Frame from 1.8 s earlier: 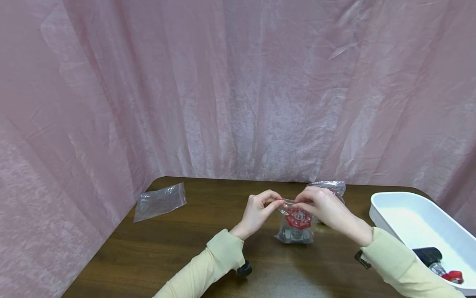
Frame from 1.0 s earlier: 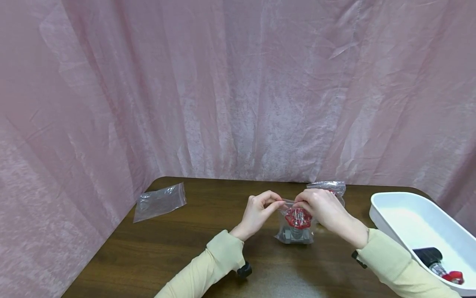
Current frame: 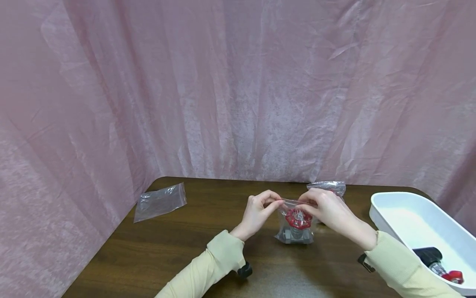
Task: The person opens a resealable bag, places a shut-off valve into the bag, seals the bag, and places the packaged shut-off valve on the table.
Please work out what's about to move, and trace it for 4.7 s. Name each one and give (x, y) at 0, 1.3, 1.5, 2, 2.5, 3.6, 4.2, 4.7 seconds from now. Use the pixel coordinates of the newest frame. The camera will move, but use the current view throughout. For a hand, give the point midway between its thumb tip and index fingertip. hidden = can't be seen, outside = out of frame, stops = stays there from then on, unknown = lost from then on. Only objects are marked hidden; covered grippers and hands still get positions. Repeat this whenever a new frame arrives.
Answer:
right hand: (296, 206) (300, 205) (301, 205) (302, 205) (303, 205) (305, 206) (310, 207) (310, 207)

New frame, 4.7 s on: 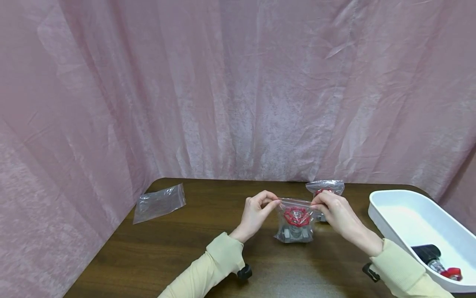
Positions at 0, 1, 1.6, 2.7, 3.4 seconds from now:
bagged silver valve with red handwheel: (295, 221) (296, 222) (295, 222) (283, 209) (286, 207)
left hand: (277, 201) (277, 201) (276, 201) (265, 188) (267, 186)
right hand: (308, 207) (312, 208) (312, 206) (298, 195) (299, 191)

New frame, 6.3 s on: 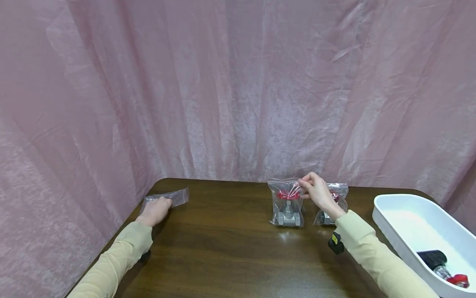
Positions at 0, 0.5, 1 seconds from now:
clear resealable bag: (166, 199) (178, 194) (199, 191)
left hand: (166, 208) (169, 200) (189, 195)

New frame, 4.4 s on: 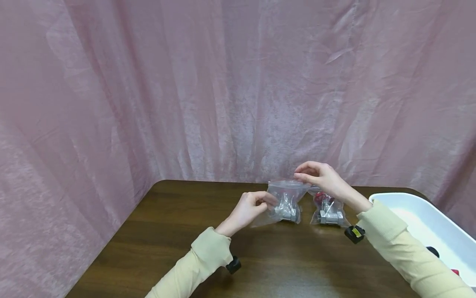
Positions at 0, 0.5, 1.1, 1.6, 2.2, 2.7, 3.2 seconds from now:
clear resealable bag: hidden (282, 204) (287, 205) (288, 208) (290, 207) (290, 215) (290, 220)

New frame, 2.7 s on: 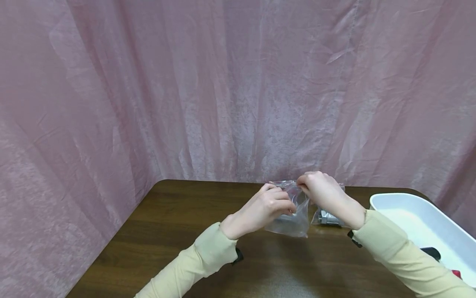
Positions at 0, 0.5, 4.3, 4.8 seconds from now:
black valve with red handwheel: (439, 261) (439, 261) hidden (387, 197)
left hand: (290, 214) (290, 212) (276, 210) (277, 211)

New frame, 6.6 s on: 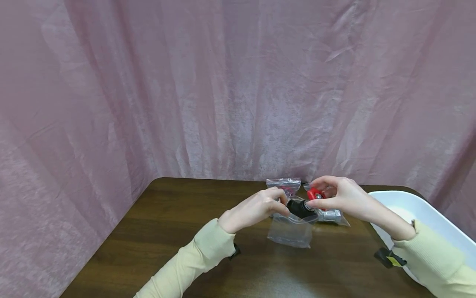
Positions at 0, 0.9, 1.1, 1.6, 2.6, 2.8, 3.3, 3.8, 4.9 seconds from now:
clear resealable bag: (292, 227) (293, 234) (292, 235) (292, 235) (295, 237) (295, 236) (295, 233) (295, 227) (296, 227)
black valve with red handwheel: (306, 204) (298, 224) (297, 227) (297, 231) (297, 235) stops
left hand: (282, 212) (281, 225) (282, 228) (286, 232) (283, 227) (284, 225) (284, 216) (283, 208) (277, 208)
right hand: (305, 196) (292, 221) (292, 225) (292, 228) (311, 229) (311, 225) (312, 216) (316, 209) (320, 211)

